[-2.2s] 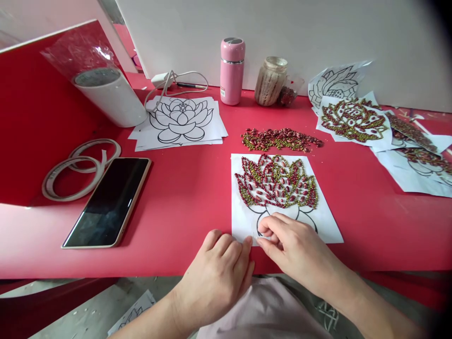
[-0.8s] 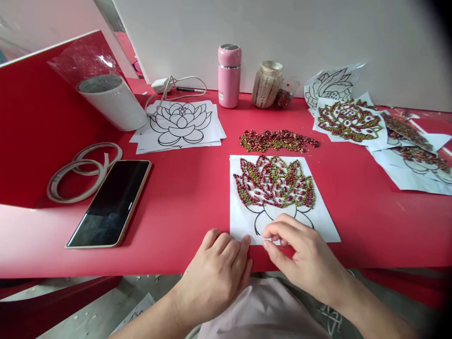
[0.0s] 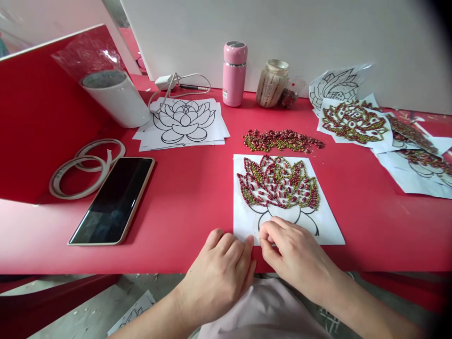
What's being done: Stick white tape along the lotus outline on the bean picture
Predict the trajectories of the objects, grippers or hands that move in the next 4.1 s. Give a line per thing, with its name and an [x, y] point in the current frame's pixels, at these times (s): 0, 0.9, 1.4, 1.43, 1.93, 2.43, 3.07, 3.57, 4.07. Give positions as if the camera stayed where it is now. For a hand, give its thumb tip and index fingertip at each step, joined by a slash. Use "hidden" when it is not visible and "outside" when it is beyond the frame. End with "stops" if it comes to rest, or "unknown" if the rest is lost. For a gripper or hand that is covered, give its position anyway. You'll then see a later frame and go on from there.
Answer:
left hand: [251, 261]/[254, 240] [252, 260]/[255, 240] [253, 261]/[255, 240] [253, 261]/[255, 240] [251, 259]/[256, 240] [249, 257]/[257, 241] [247, 254]/[255, 236] [250, 252]/[256, 238] [258, 262]/[263, 248]
right hand: [267, 235]/[266, 246] [267, 236]/[267, 248] [274, 235]/[273, 246] [275, 234]/[274, 246] [296, 226]/[295, 226] [267, 235]/[267, 241] [398, 236]/[399, 238] unknown

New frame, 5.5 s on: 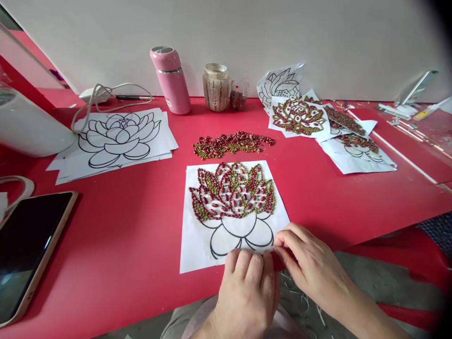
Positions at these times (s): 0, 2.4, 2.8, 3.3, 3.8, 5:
lotus bean picture on white paper: [233, 211] [231, 228] [234, 213] stops
left hand: [271, 272]/[273, 257] [196, 299]/[187, 249] [193, 284]/[184, 227] [274, 281]/[273, 259] [274, 275]/[272, 255] [275, 278]/[275, 259]
right hand: [281, 244]/[280, 254] [288, 246]/[287, 218] [295, 235]/[293, 207] [284, 242]/[272, 211] [283, 240]/[272, 208] [284, 243]/[270, 217]

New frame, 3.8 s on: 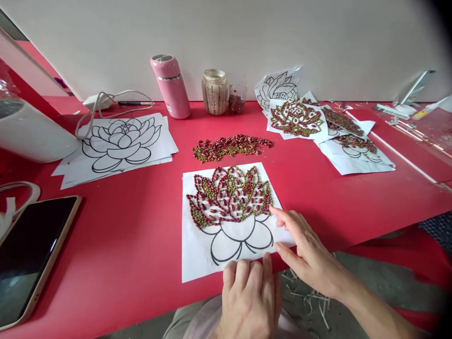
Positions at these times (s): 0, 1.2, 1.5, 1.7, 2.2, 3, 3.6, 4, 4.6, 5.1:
right hand: [281, 241]/[270, 210] [282, 244]/[268, 219] [281, 242]/[268, 220] [282, 243]/[269, 220] [277, 245]/[266, 221] [291, 232]/[283, 215] [285, 244]/[278, 249] [283, 243]/[281, 252] [282, 246]/[281, 255] [282, 246]/[282, 253]

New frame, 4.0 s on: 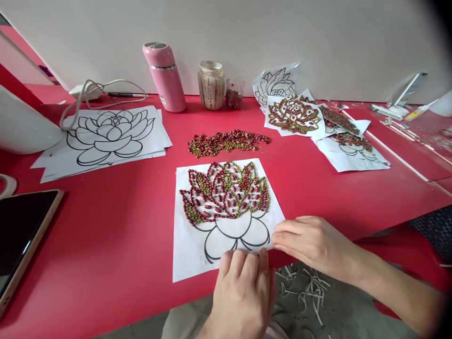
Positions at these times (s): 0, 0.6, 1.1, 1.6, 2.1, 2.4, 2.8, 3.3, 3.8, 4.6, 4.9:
left hand: [266, 268]/[269, 251] [266, 269]/[269, 251] [266, 269]/[269, 252] [266, 270]/[268, 255] [266, 269]/[267, 254] [265, 269]/[267, 252] [268, 269]/[269, 251] [269, 262]/[273, 249] [274, 254]/[275, 245] [267, 265]/[272, 249] [270, 268]/[273, 251]
right hand: [281, 240]/[278, 250] [279, 243]/[278, 252] [279, 243]/[278, 250] [278, 243]/[278, 251] [277, 244]/[276, 253] [277, 244]/[275, 253] [286, 239]/[282, 240] [277, 225]/[278, 227] [276, 226]/[279, 227] [279, 224]/[277, 223] [288, 237]/[284, 239]

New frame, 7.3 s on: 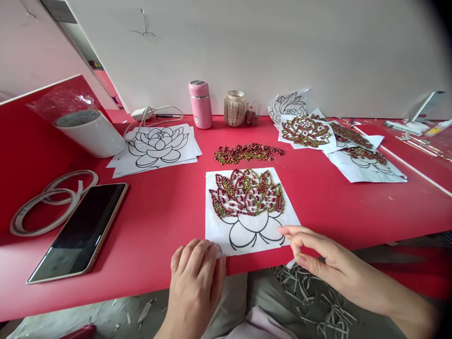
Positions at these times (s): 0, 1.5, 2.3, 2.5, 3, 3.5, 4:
left hand: [219, 258]/[222, 250] [272, 257]/[274, 260] [290, 259]/[286, 259] [292, 265]/[285, 260] [292, 260]/[288, 255] [292, 258]/[288, 249] [280, 269]/[276, 251]
right hand: [298, 257]/[299, 264] [291, 242]/[290, 248] [303, 233]/[301, 237] [300, 232]/[298, 236] [295, 232]/[292, 232] [295, 234]/[292, 232] [299, 232]/[297, 231]

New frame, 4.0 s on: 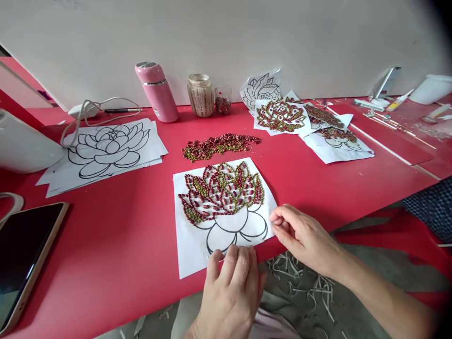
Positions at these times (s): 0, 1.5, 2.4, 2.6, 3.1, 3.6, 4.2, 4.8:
left hand: [260, 271]/[255, 252] [207, 293]/[207, 276] [208, 293]/[209, 278] [207, 293]/[208, 277] [208, 293]/[209, 276] [209, 295]/[210, 278] [208, 295]/[210, 277] [209, 293]/[215, 267]
right hand: [277, 227]/[275, 226] [229, 261]/[225, 268] [229, 251]/[221, 250] [235, 244]/[236, 240] [254, 230]/[251, 225] [227, 260]/[225, 270] [233, 257]/[228, 269] [235, 255]/[231, 264]

